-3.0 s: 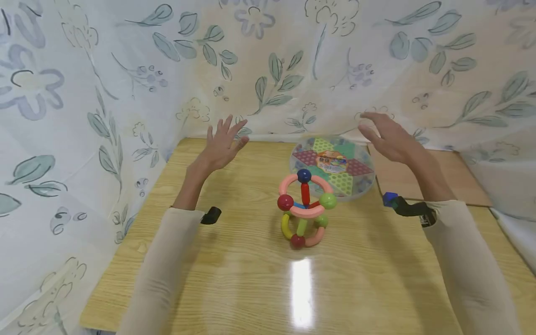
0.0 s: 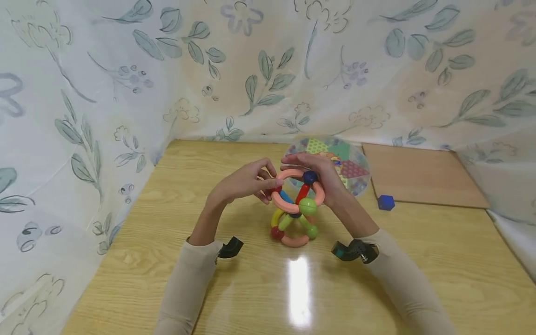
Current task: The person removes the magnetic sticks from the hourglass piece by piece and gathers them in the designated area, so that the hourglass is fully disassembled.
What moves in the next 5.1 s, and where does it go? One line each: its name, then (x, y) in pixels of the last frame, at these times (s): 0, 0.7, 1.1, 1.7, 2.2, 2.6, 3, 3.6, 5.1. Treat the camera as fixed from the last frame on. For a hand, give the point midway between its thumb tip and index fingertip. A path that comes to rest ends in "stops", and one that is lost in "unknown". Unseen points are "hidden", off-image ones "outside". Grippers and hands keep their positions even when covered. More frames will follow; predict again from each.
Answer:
red magnetic ball: (276, 186) (275, 187) (276, 187) (269, 185) (256, 172) (217, 158) (183, 154) (171, 145) (171, 145)
left hand: (281, 181) (283, 184) (279, 185) (271, 181) (260, 166) (219, 151) (181, 149) (195, 153) (189, 148)
right hand: (294, 159) (294, 165) (294, 166) (293, 167) (294, 166) (293, 165) (292, 166) (291, 166) (293, 170)

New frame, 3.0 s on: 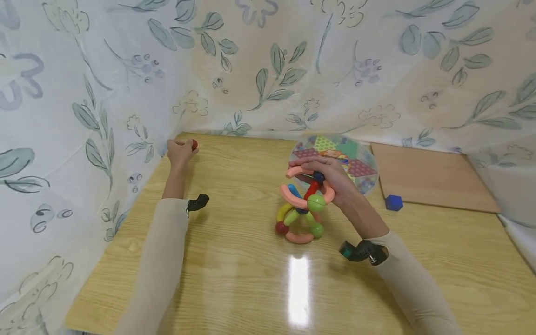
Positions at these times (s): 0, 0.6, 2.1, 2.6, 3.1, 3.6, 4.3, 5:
red magnetic ball: (193, 144) (181, 135) stops
left hand: (189, 141) (203, 146) (197, 141) (188, 139) (203, 140) (274, 151) (301, 170) (298, 169)

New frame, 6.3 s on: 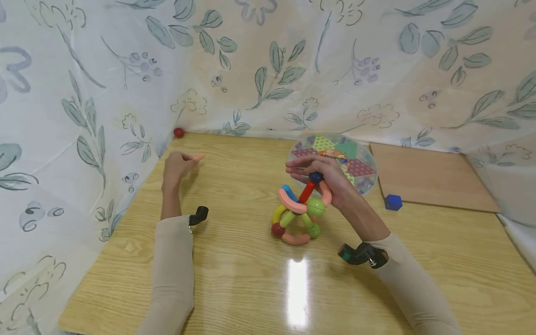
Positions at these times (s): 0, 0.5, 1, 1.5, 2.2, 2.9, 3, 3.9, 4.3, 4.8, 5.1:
pink curved magnetic stick: (291, 205) (291, 205) (291, 205) (291, 205) (291, 205) (299, 214) (299, 213) (294, 203) (280, 177) (237, 145) (212, 150)
left hand: (197, 164) (194, 169) (197, 166) (206, 154) (288, 198) (299, 221) (300, 221) (302, 207) (292, 179) (244, 141) (215, 150)

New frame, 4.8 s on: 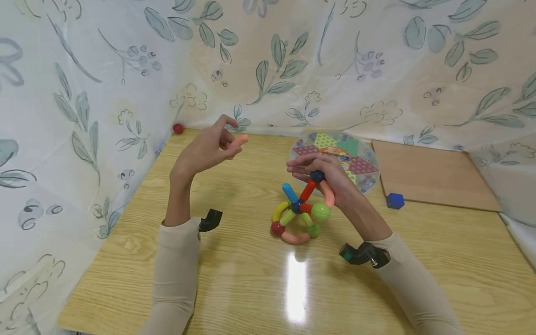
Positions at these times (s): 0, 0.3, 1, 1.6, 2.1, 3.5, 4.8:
pink curved magnetic stick: (238, 141) (212, 147) (204, 159) (204, 161) (204, 166) stops
green magnetic ball: (321, 212) (321, 212) (321, 212) (321, 212) (321, 212) (305, 199) (292, 194)
left hand: (244, 138) (215, 147) (205, 159) (205, 158) (282, 171) (306, 206) (296, 199)

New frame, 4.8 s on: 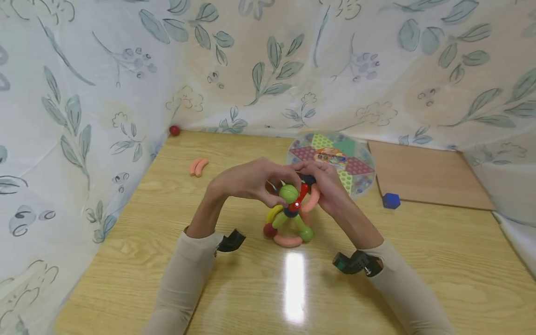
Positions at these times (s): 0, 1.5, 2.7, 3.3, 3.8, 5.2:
magnetic stick hourglass structure: (291, 212) (290, 212) (291, 216) (292, 226) (292, 226) (289, 212)
green magnetic ball: (288, 195) (182, 149) (217, 138) stops
pink curved magnetic stick: (312, 199) (312, 199) (312, 199) (314, 197) (316, 197) (293, 147)
left hand: (293, 200) (177, 148) (309, 205) (315, 214) (315, 214) (297, 158)

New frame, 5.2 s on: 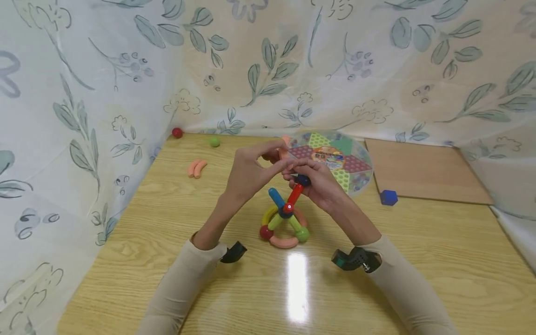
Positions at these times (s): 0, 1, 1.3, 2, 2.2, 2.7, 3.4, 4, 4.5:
pink curved magnetic stick: (285, 147) (206, 154) (205, 164) stops
left hand: (292, 158) (210, 159) (205, 169) unknown
right hand: (295, 166) (293, 165) (293, 164) (293, 161) (295, 157) (297, 156) (300, 230) (294, 234) (299, 233)

